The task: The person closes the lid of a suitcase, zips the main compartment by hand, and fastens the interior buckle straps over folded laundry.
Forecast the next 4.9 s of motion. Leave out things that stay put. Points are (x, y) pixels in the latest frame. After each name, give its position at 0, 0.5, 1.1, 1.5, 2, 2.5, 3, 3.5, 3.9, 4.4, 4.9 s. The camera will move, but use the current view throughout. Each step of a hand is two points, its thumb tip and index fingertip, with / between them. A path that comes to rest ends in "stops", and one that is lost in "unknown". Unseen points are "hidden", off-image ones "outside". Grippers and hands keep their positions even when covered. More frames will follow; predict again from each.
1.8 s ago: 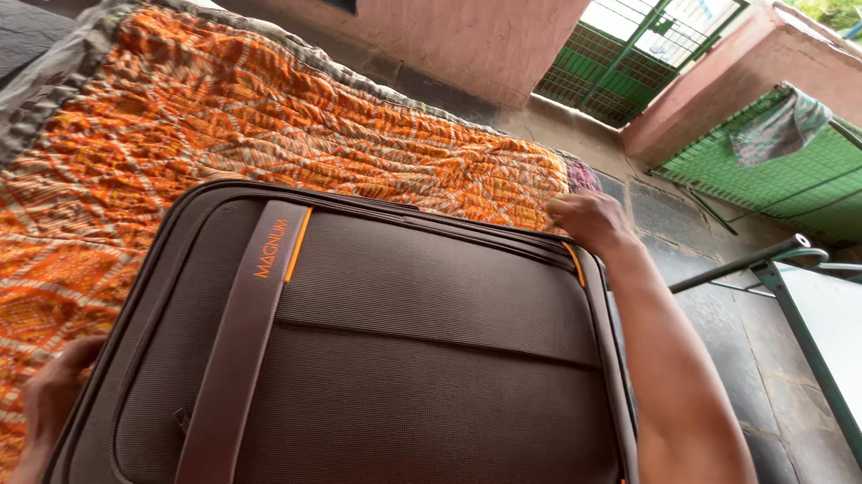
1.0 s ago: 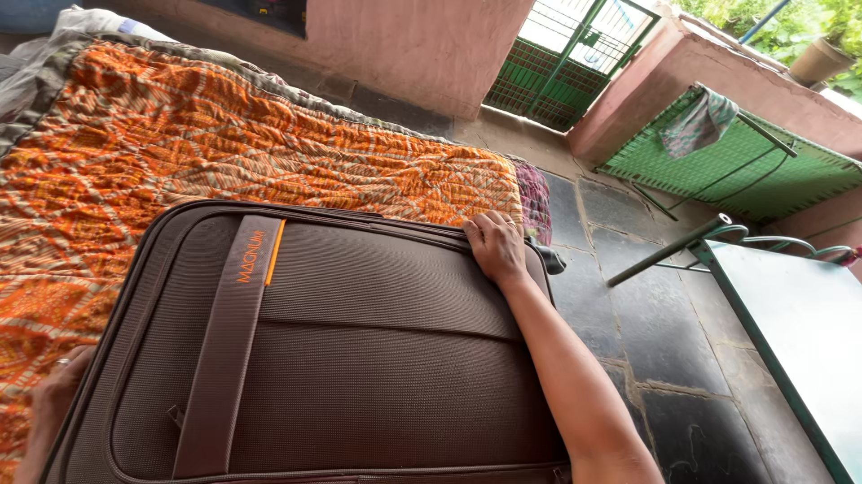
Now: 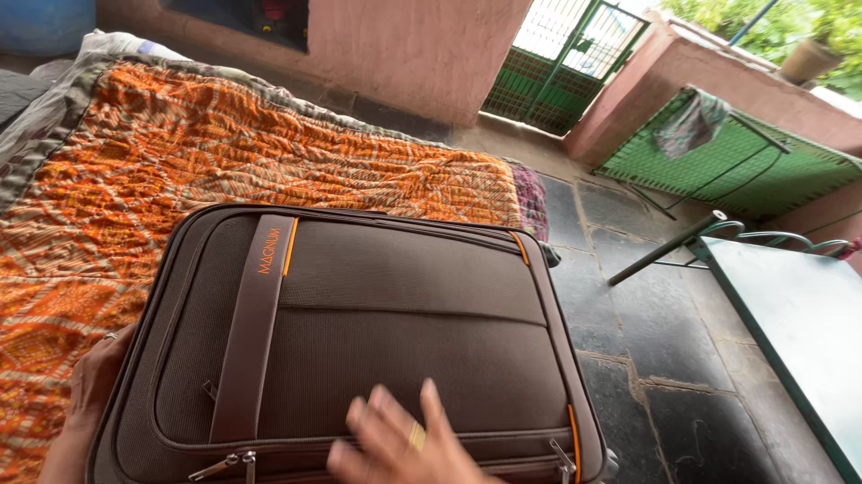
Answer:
brown fabric suitcase: (357, 347) (374, 352) (358, 354) (367, 358) (365, 355) (360, 358) (331, 353) (303, 327) (288, 305) (300, 315) (284, 320)
left hand: (134, 347)/(144, 318) (142, 341)/(154, 322) (132, 354)/(140, 325) (139, 359)/(147, 342) (145, 354)/(157, 331) (140, 353)/(150, 331) (67, 394)/(62, 386) (15, 466)/(10, 460) (21, 478)/(19, 463) (23, 482)/(26, 468) outside/(35, 469)
right hand: (358, 476)/(341, 426) outside/(375, 476) outside/(362, 480) outside/(376, 483) outside/(368, 481) outside outside/(339, 433) (169, 274)/(173, 257) (198, 288)/(225, 268) (224, 284)/(230, 274) (214, 300)/(221, 295)

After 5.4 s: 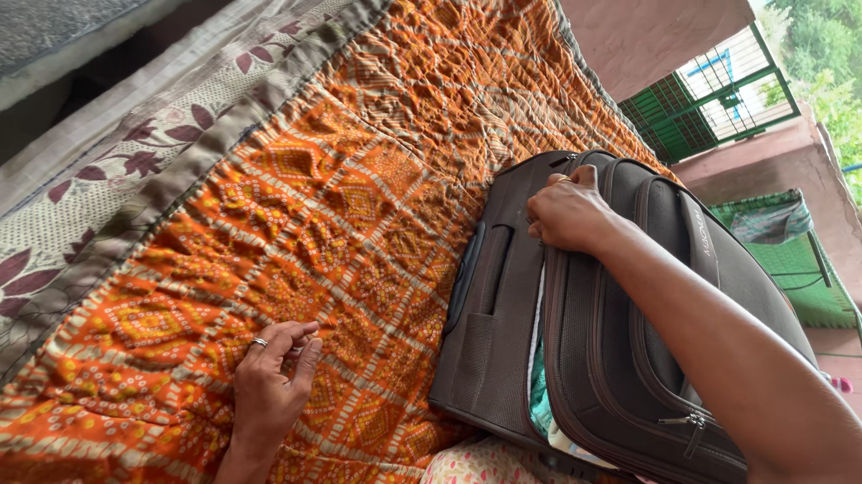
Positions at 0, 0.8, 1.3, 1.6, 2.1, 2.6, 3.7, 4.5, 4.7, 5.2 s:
brown fabric suitcase: (620, 323) (619, 320) (616, 313) (612, 316) (608, 310) (609, 303) stops
right hand: (536, 236)/(542, 230) (612, 365)/(635, 292) (665, 315)/(687, 258) (613, 329)/(594, 282) (552, 364)/(535, 320) (540, 240)/(531, 225) (534, 244)/(540, 240) (529, 231)/(538, 224) (531, 214)/(540, 208) (535, 188)/(541, 180)

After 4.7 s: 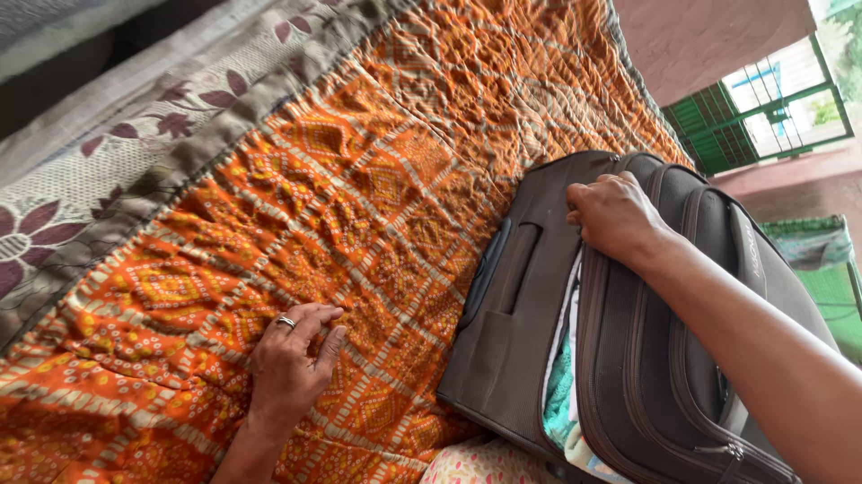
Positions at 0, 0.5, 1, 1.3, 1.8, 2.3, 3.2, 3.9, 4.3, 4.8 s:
brown fabric suitcase: (641, 323) (639, 318) (643, 323) (680, 360) (730, 429) (724, 414) (760, 446) (692, 383) (693, 372) (712, 378)
left hand: (340, 330)/(334, 313) (341, 330)/(336, 312) (331, 317)/(322, 305) (300, 298)/(289, 287) (265, 283)/(253, 275) (263, 282)/(254, 271) (322, 245)/(314, 236) (559, 253)/(556, 220) (588, 230)/(566, 232) (639, 224)/(625, 192)
right hand: (567, 218)/(578, 212) (572, 192)/(579, 184) (576, 212)/(580, 195) (632, 393)/(647, 332) outside outside outside outside outside outside

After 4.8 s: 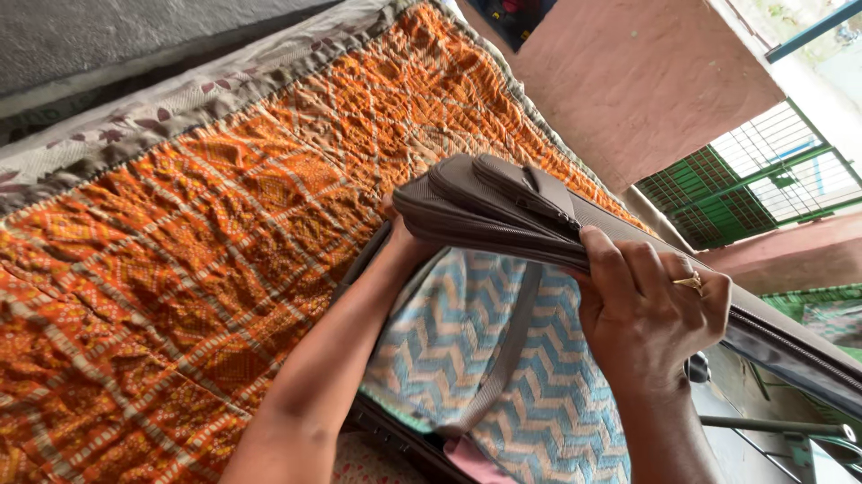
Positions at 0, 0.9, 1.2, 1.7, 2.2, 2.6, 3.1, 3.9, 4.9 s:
brown fabric suitcase: (519, 316) (521, 317) (521, 322) (518, 319) (512, 313) (517, 321) (512, 308) (509, 298) (529, 259)
left hand: (473, 208)/(466, 187) (471, 223)/(474, 203) (462, 226)/(463, 211) (422, 210)/(410, 208) (423, 213)/(417, 198) (432, 213)/(427, 200) (408, 188)/(402, 187) (408, 179)/(398, 177) (392, 179)/(389, 169)
right hand: (567, 256)/(595, 240) (553, 247)/(577, 237) (561, 236)/(584, 233) (553, 235)/(585, 221) (548, 231)/(572, 221) (544, 228)/(576, 220) (541, 218)/(573, 201) (537, 197)/(562, 181) unknown

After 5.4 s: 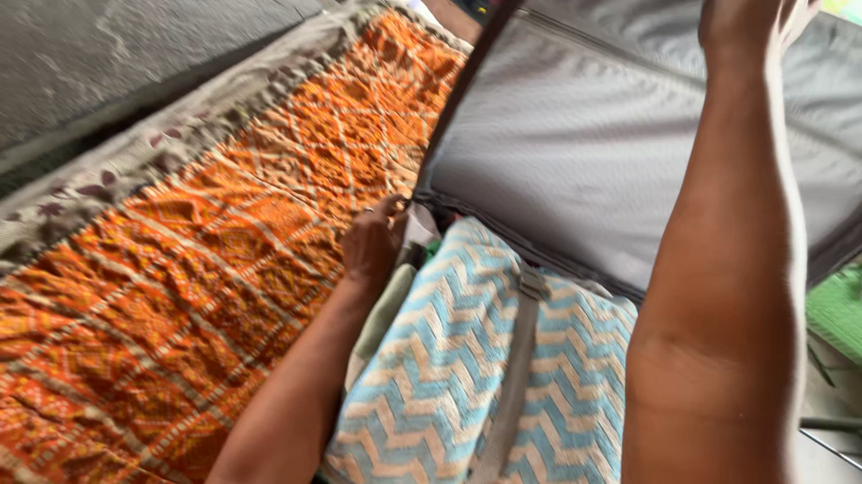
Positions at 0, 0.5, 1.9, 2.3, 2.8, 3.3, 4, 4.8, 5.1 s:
brown fabric suitcase: (552, 276) (575, 276) (598, 270) (599, 270) (592, 273) (587, 273) (569, 285) stops
left hand: (405, 213)/(399, 201) (421, 213)/(415, 198) (426, 186)/(429, 182) (423, 189)/(430, 177) (420, 187)/(428, 182) (425, 198)/(427, 178) (431, 206)/(418, 181) (433, 197)/(430, 180) (432, 203)/(437, 187)

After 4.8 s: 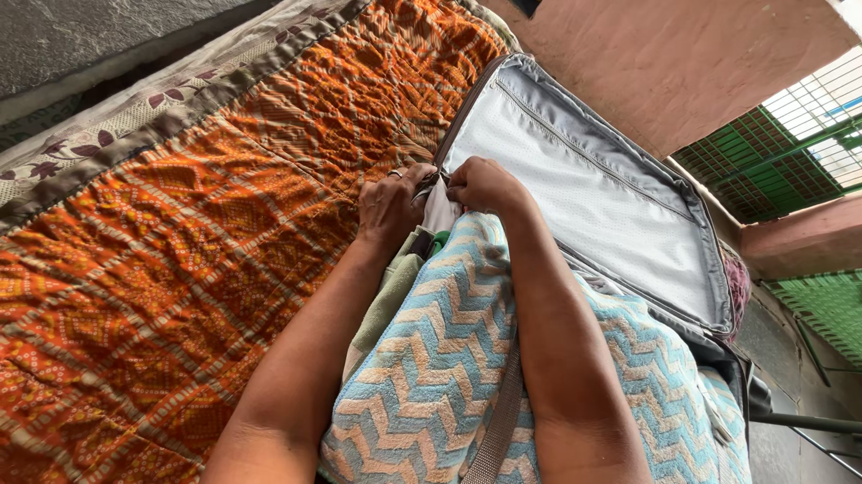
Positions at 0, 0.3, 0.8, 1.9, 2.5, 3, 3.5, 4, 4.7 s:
brown fabric suitcase: (559, 289) (556, 288) (553, 289) (569, 376) stops
gray buckle strap: (505, 414) (505, 414) (505, 414) (468, 434) (473, 404) (464, 394) (473, 406) (466, 403) (465, 407)
left hand: (431, 186)/(429, 169) (430, 192)/(436, 177) (423, 196)/(436, 184) (514, 306)/(506, 289) (504, 257)/(496, 247) (505, 259)/(491, 232) (505, 265)/(498, 248) (503, 259)/(491, 250) (498, 261)/(486, 247)
right hand: (451, 194)/(450, 188) (453, 171)/(454, 170) (450, 170)/(455, 169) (521, 265)/(528, 268) (520, 270)/(521, 249) (555, 256)/(546, 245) (522, 286)/(520, 251) (514, 287)/(510, 260) (513, 278)/(513, 267)

